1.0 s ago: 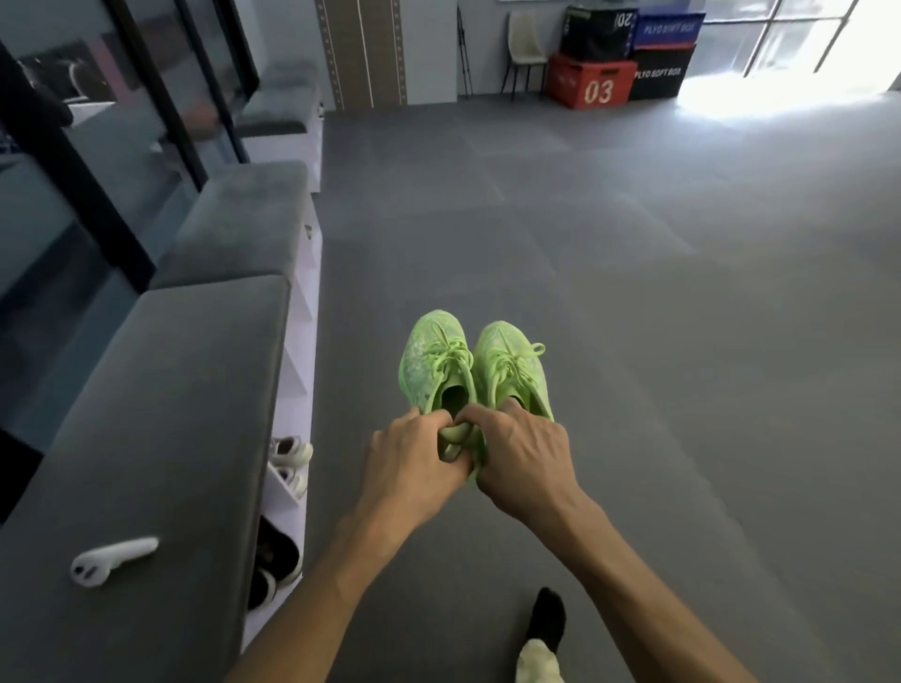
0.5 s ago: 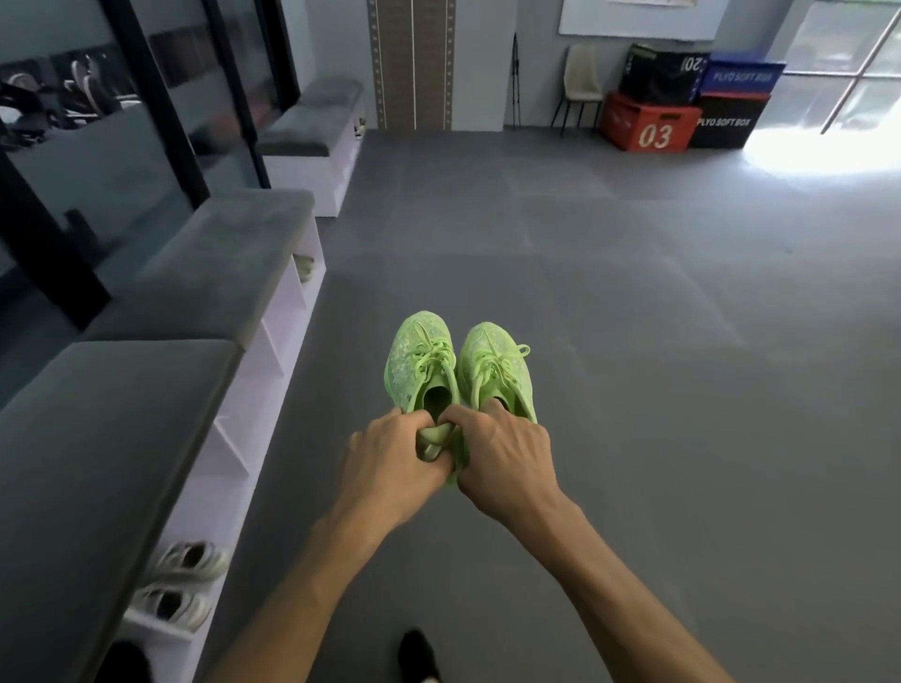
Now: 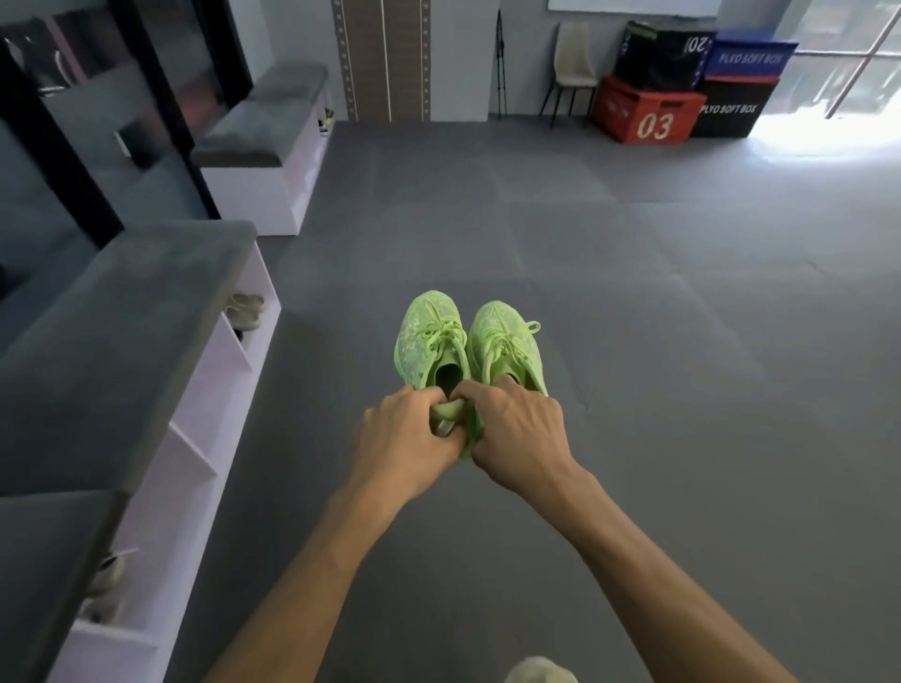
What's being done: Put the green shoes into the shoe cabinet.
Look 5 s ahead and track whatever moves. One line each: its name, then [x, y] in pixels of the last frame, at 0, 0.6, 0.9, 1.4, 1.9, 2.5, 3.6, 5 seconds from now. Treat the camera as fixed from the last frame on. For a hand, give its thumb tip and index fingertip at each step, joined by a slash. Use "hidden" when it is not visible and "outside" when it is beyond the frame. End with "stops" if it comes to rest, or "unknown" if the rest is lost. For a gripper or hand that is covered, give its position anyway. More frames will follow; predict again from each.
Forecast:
green sneaker: [432, 353] [435, 146] [416, 113] [425, 67] [422, 42] [409, 25] [380, 16] [345, 61]
green sneaker: [505, 359] [469, 152] [443, 116] [446, 71] [438, 43] [422, 25] [389, 16] [346, 60]
left hand: [464, 415]/[443, 419] [452, 172]/[441, 175] [431, 137]/[423, 139] [434, 83]/[428, 83] [432, 54]/[426, 57] [417, 35]/[413, 37] [388, 22]/[386, 23] [354, 61]/[354, 64]
right hand: [476, 417]/[454, 390] [456, 178]/[445, 170] [435, 140]/[426, 134] [437, 84]/[432, 80] [434, 56]/[429, 54] [418, 37]/[414, 34] [390, 24]/[385, 22] [355, 63]/[351, 63]

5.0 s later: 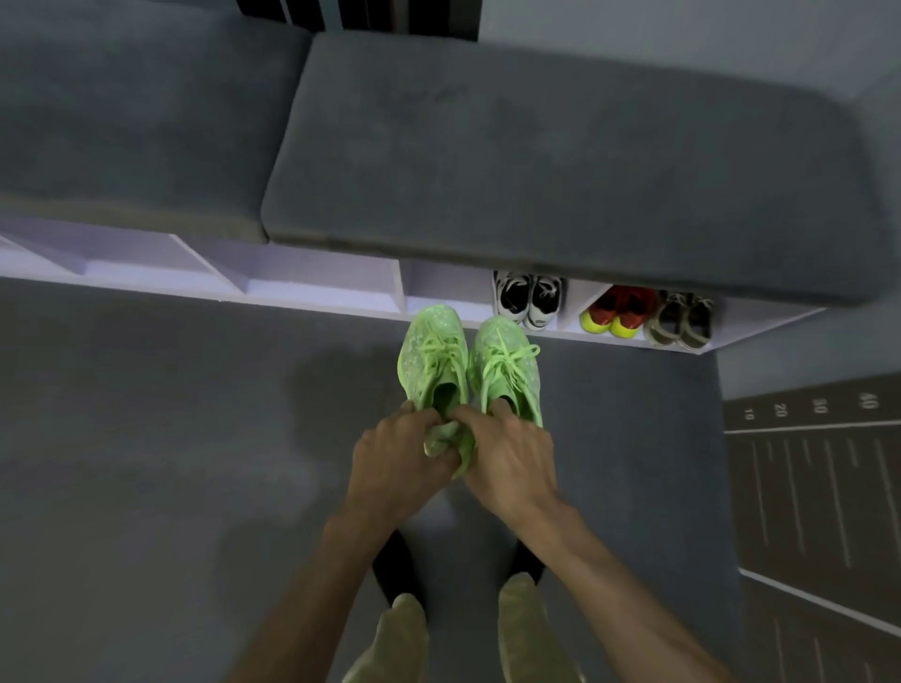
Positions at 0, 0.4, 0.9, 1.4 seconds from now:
green sneaker: [435, 369] [442, 323] [444, 292] [442, 281]
green sneaker: [507, 377] [484, 325] [475, 294] [472, 282]
left hand: [458, 440]/[439, 434] [456, 360]/[447, 354] [453, 320]/[447, 313] [450, 310]/[444, 300]
right hand: [463, 445]/[454, 415] [458, 363]/[451, 345] [453, 320]/[450, 308] [455, 313]/[451, 286]

